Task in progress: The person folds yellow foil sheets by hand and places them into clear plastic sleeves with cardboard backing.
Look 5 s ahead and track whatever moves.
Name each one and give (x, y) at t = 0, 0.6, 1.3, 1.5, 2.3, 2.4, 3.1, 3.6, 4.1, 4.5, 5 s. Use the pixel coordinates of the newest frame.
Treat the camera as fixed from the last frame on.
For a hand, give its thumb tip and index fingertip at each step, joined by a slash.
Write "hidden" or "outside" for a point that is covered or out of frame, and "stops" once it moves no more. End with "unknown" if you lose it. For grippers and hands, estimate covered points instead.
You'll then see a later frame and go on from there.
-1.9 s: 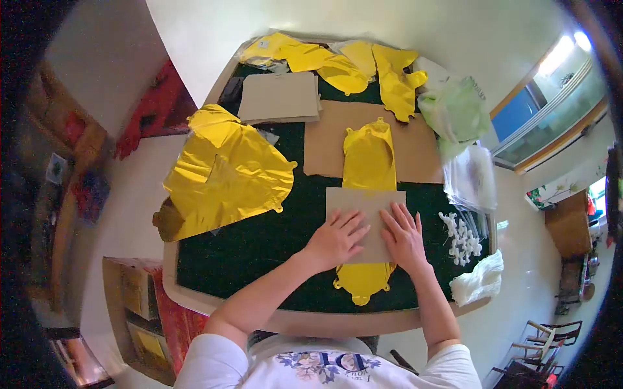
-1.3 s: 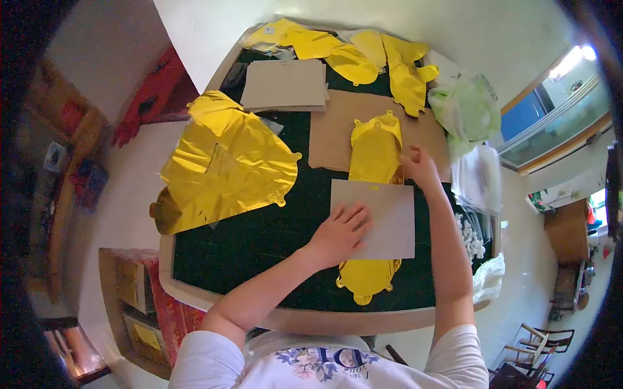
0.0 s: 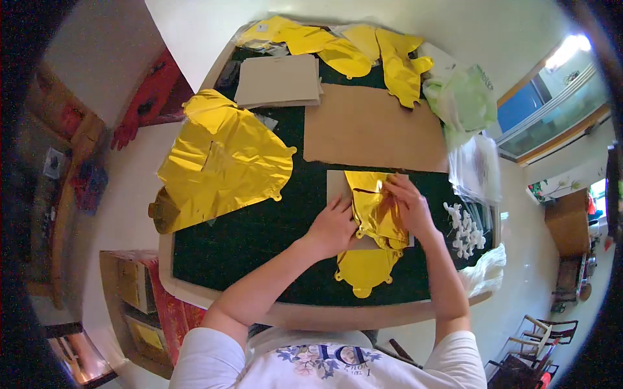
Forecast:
grey cardboard backing card: (340, 190) (340, 219) (339, 217) (340, 218) (366, 215) (367, 215) (415, 243) (430, 174) (414, 169) stops
left hand: (357, 235)/(364, 214) (337, 212)/(341, 198) (334, 210)/(339, 190) (341, 185)/(345, 171) (376, 209)/(383, 185) unknown
right hand: (400, 196)/(389, 184) (394, 210)/(387, 197) (398, 212)/(402, 212) (399, 210)/(404, 212) (403, 226)/(413, 223) (398, 229)/(408, 226) (436, 244)/(439, 244) (455, 199)/(454, 199) (398, 218)/(399, 223) (397, 220)/(398, 228) (397, 222)/(398, 231)

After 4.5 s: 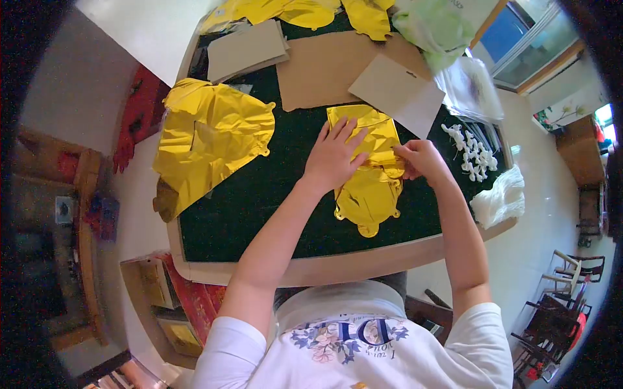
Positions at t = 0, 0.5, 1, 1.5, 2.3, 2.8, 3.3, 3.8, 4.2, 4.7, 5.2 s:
narrow folded yellow foil sheet: (367, 170) (367, 170) (367, 170) (368, 170) (363, 160) (363, 155) stops
left hand: (364, 155)/(363, 128) (363, 155)/(363, 127) (364, 155)/(363, 128) (365, 154)/(364, 128) (388, 203)/(396, 176) (390, 177)/(393, 171) (391, 172)/(392, 167) (389, 174)/(388, 168) (388, 173)/(388, 167) (391, 175)/(392, 169) (393, 179)/(393, 174)
right hand: (394, 148)/(398, 158) (394, 152)/(398, 162) (396, 158)/(400, 170) (394, 158)/(406, 176) (395, 161)/(414, 177) stops

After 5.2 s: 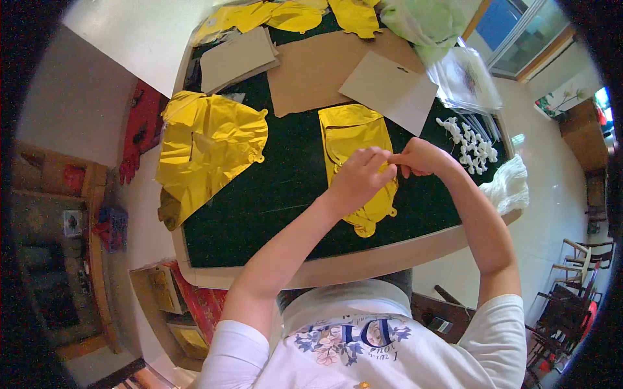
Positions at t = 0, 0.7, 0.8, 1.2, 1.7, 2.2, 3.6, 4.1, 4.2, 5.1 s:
left hand: (387, 178)/(386, 173) (380, 182)/(382, 175) (381, 180)/(381, 173) (384, 179)/(383, 172) (386, 177)/(383, 173) (376, 191)/(372, 187) (377, 177)/(382, 161) stops
right hand: (389, 160)/(408, 175) (390, 161)/(408, 176) (390, 160)/(407, 176) (389, 159)/(408, 176) (388, 157)/(408, 175) (388, 160)/(408, 175) (335, 128)/(318, 117) (322, 111)/(316, 114) (315, 108)/(311, 107) (321, 101)/(324, 95)

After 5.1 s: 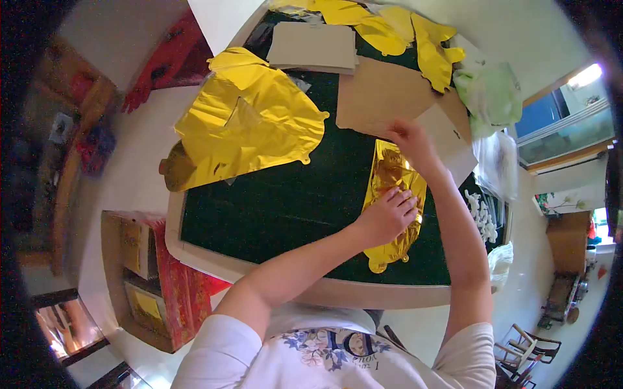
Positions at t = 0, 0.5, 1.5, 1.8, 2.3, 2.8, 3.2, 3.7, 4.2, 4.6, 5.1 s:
narrow folded yellow foil sheet: (394, 190) (397, 192) (399, 191) (399, 188) (400, 171) (399, 176) (395, 183) (397, 178) (396, 186) (394, 186) (399, 169)
grey cardboard backing card: (448, 145) (439, 146) (434, 138) (472, 137) (385, 239) (372, 242) (371, 246) (380, 249) (378, 263) (381, 266) (377, 231)
left hand: (404, 224)/(414, 209) (405, 223)/(412, 209) (407, 222)/(412, 212) (406, 222)/(413, 211) (400, 220)/(415, 202) (343, 154)/(347, 147) (359, 295)/(374, 275) (353, 287)/(365, 270) (359, 237)/(356, 220) (360, 250)/(356, 233) (381, 245)/(397, 222)
right hand: (387, 133)/(390, 128) (450, 164)/(480, 149) (468, 145)/(471, 145) (502, 156)/(499, 155) (433, 209)/(433, 210) (420, 205)/(429, 209) stops

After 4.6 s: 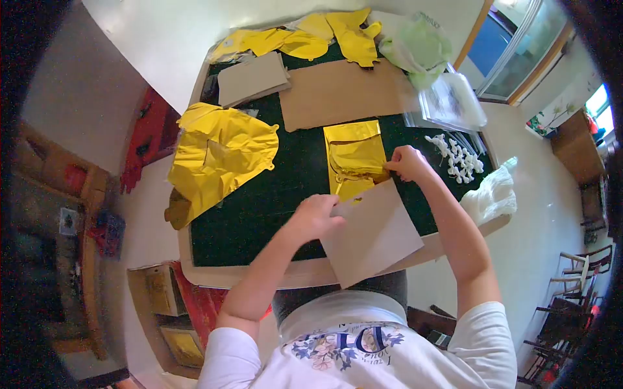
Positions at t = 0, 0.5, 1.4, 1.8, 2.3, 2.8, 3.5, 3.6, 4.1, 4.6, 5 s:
narrow folded yellow foil sheet: (356, 160) (353, 144) (355, 146) (353, 138) (354, 140) (354, 140) (354, 139) (354, 140) (355, 148) stops
grey cardboard backing card: (370, 231) (353, 202) (353, 206) (353, 196) (351, 196) (352, 197) (342, 210) stops
left hand: (341, 223)/(333, 209) (363, 214)/(367, 187) (366, 227)/(376, 203) (369, 213)/(379, 192) (374, 220)/(379, 192) (374, 217)/(380, 191) (373, 219)/(379, 191) (373, 220)/(379, 192) (370, 230)/(379, 201) stops
right hand: (385, 167)/(396, 167) (386, 167)/(394, 167) (380, 153)/(386, 157) (377, 146)/(382, 149) (377, 147)/(382, 149) (377, 146)/(382, 148) (379, 146)/(384, 147) (378, 147)/(384, 148) stops

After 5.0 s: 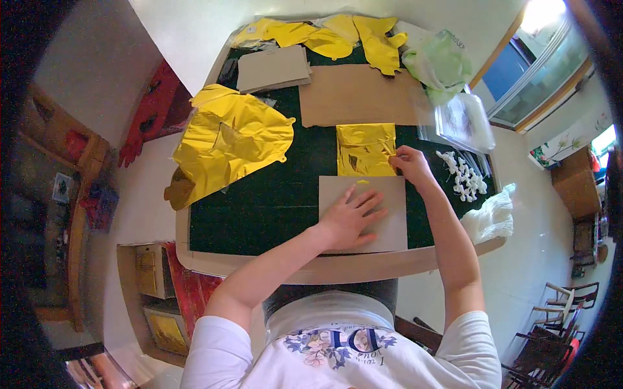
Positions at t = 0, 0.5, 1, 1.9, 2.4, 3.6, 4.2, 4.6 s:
narrow folded yellow foil sheet: (366, 151) (366, 150) (367, 149) (373, 151) (377, 181) (374, 205) (369, 205) (366, 206)
right hand: (388, 158)/(393, 161) (388, 157)/(392, 158) (388, 156)/(392, 156) (398, 164)/(402, 164) (403, 187)/(400, 178) (405, 201)/(399, 197) (381, 198)/(384, 176) (380, 201)/(384, 178)

